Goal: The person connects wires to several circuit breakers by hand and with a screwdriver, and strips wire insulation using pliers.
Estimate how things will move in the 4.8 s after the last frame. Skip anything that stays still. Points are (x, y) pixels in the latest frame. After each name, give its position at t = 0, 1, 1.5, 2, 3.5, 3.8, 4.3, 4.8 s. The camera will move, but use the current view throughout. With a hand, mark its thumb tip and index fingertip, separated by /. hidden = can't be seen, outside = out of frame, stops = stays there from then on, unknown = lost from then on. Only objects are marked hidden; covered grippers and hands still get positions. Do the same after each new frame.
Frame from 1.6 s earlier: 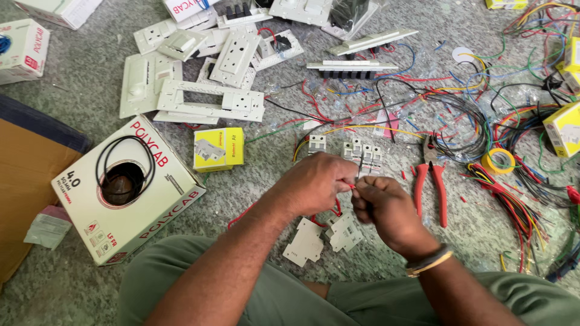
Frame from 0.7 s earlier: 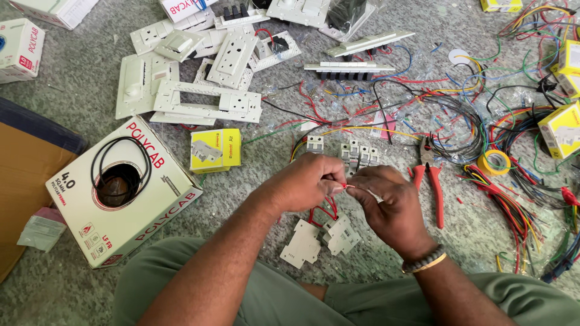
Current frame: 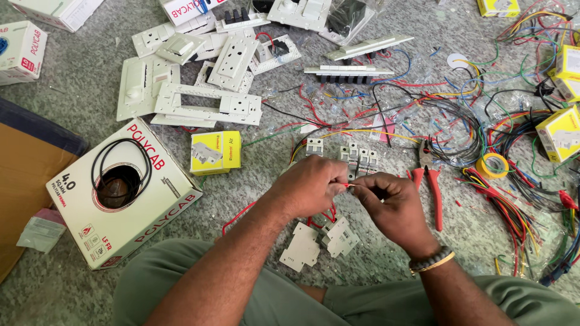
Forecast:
yellow screwdriver: hidden hidden (379, 213) (379, 213) (393, 153) stops
white circuit breaker: (347, 154) (347, 154) (352, 163) (338, 152) (340, 167) stops
left hand: (343, 190)/(338, 187) (344, 194)/(336, 193) (349, 168)/(335, 175) (341, 141)/(325, 115) (352, 154)/(331, 153) stops
right hand: (357, 190)/(355, 189) (351, 183)/(348, 192) (350, 181)/(352, 151) (353, 163)/(351, 129) (410, 143)/(414, 129) (412, 141)/(416, 119) stops

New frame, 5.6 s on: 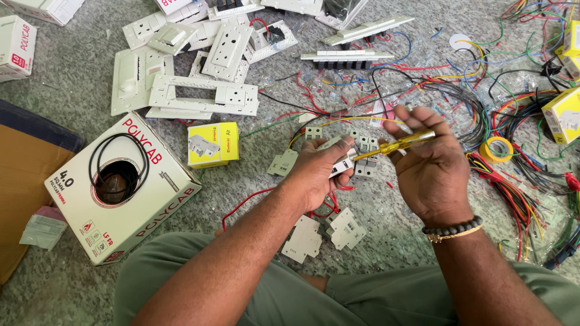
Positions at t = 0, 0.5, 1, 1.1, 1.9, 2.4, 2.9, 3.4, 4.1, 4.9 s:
yellow screwdriver: (395, 146) (393, 140) (393, 138) (393, 139) (396, 181) (425, 175) (419, 173) (417, 164) (405, 151) (386, 144)
white circuit breaker: (338, 157) (337, 157) (337, 156) (337, 156) (358, 158) (381, 158) (378, 151) (375, 143) (353, 135) (348, 133)
red linking wires: (329, 203) (329, 203) (329, 203) (329, 203) (329, 203) (332, 195) (335, 193) (332, 198) (321, 194) (323, 194)
left hand: (348, 140)/(328, 142) (347, 141)/(330, 144) (349, 140)/(330, 142) (349, 140)/(331, 143) (354, 142)/(353, 147) (346, 193)/(337, 182) (348, 168)/(340, 172) (349, 164)/(341, 170) (333, 134)/(343, 146) (327, 132)/(336, 143)
right hand: (414, 140)/(423, 113) (416, 137)/(423, 105) (414, 136)/(422, 107) (417, 125)/(423, 104) (367, 175)/(367, 140) (386, 157)/(401, 154) (382, 153)/(402, 150) (373, 158)/(395, 147) (365, 156)/(383, 126) (384, 143)/(400, 128)

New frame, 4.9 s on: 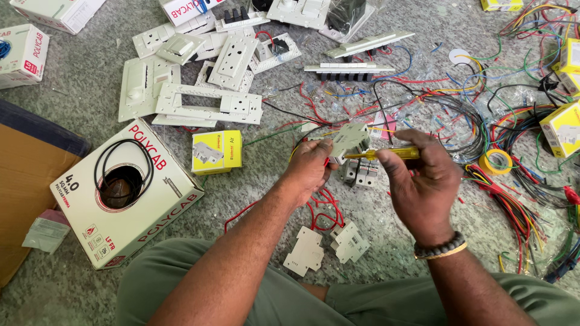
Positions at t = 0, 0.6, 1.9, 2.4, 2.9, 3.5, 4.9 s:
yellow screwdriver: (385, 154) (377, 153) (361, 182) (365, 177) (363, 178) (360, 190) (354, 183)
left hand: (329, 141)/(338, 152) (325, 141)/(332, 153) (326, 140)/(325, 150) (326, 137)/(326, 145) (325, 136)/(323, 148) (332, 142)/(328, 155) (324, 139)/(322, 150)
right hand: (384, 153)/(399, 139) (383, 151)/(393, 123) (349, 192)/(361, 188) (356, 180)/(368, 179) (359, 175)/(369, 178) (360, 178)/(359, 201) (352, 187)/(358, 188)

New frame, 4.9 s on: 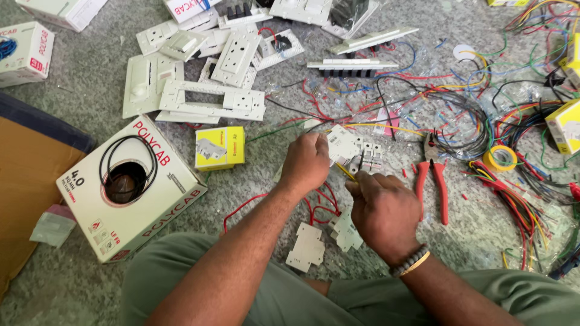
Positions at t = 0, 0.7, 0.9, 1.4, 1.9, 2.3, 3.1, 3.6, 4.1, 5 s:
yellow screwdriver: (354, 179) (355, 179) (356, 178) hidden hidden hidden hidden (381, 244) stops
white circuit breaker: (343, 145) (352, 142) (353, 140) (333, 117) (343, 107) (335, 102) (327, 105) (298, 84) (284, 90) (291, 89)
white circuit breaker: (345, 230) (345, 230) (345, 230) (345, 230) (345, 230) hidden hidden (332, 218) (321, 204) (328, 201)
red linking wires: (324, 199) (330, 197) (331, 194) (324, 181) (337, 171) (333, 173) (350, 166) (334, 157) (319, 163) (323, 155)
left hand: (323, 136)/(322, 147) (331, 133)/(341, 133) (331, 134)/(341, 132) (322, 123)/(329, 123) (339, 129)/(334, 107) (332, 123)/(324, 103) (340, 134)/(323, 104) (315, 110)/(299, 87) (283, 109)/(298, 104) (296, 108)/(303, 97)
right hand: (352, 184)/(358, 184) (363, 178)/(359, 198) (367, 173)/(361, 192) (368, 192)/(378, 183) (320, 194)/(321, 177) (324, 205)/(325, 208) (334, 191)/(345, 184) (352, 192)/(331, 186) (329, 195)/(338, 191) (322, 197)/(329, 171)

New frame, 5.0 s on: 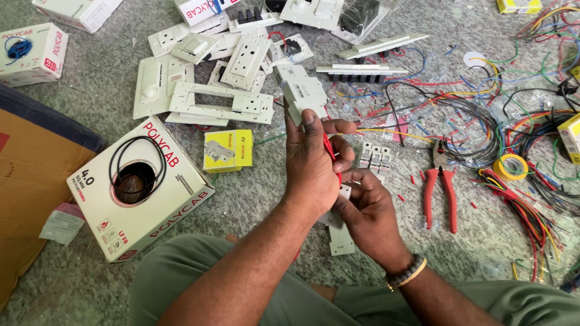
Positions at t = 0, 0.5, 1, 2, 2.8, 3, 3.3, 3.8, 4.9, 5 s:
red-handled pliers: (440, 181) (440, 181) (440, 181) (440, 181) (372, 183) (363, 181) stops
white circuit breaker: (303, 92) (284, 94) (292, 107) hidden (364, 201) stops
white circuit breaker: (337, 205) (337, 211) (347, 211) (353, 214) (311, 226) stops
red linking wires: (333, 158) (325, 172) (331, 166) (329, 180) (323, 194) (324, 196) (327, 196) (328, 192) (331, 195) (329, 197)
left hand: (308, 111)/(315, 100) (288, 105)/(295, 106) (318, 122)/(298, 105) (350, 171)/(342, 171) (319, 135)/(314, 139) (330, 141)/(326, 143) (336, 147)/(331, 148) (327, 151)/(331, 150) (359, 167)/(334, 162) (360, 166)/(333, 161)
right hand: (330, 200)/(339, 175) (338, 201)/(338, 178) (350, 200)/(349, 172) (367, 179)/(361, 173) (379, 225)/(365, 198) (374, 232)/(346, 190) (373, 225)/(350, 191) (370, 216)/(365, 202) (373, 220)/(359, 207) (370, 219)/(352, 201)

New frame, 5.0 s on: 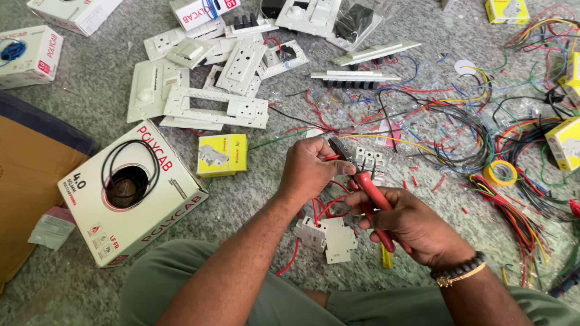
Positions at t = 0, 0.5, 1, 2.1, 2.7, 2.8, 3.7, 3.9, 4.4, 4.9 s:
red-handled pliers: (362, 183) (385, 157) (415, 111) (397, 150) (360, 185) (358, 184) (369, 182) (378, 186) (426, 184) (419, 181)
red linking wires: (326, 201) (329, 202) (333, 195) (329, 197) (327, 197) (327, 201) (325, 199) (330, 197) (325, 194) (343, 199)
left hand: (356, 170)/(329, 165) (352, 170)/(321, 161) (340, 178)/(339, 129) (313, 154)/(318, 151) (332, 147)/(328, 149) (339, 154)/(333, 157) (362, 168)/(336, 159) (363, 161)/(328, 157) (318, 139)/(317, 143) (341, 189)/(335, 191)
right hand: (366, 222)/(349, 205) (387, 189)/(382, 174) (419, 128)/(412, 112) (417, 175)/(402, 161) (364, 235)/(348, 196) (360, 230)/(345, 192) (376, 225)/(354, 205) (370, 232)/(353, 208) (383, 193)/(393, 173) (361, 190)/(359, 186)

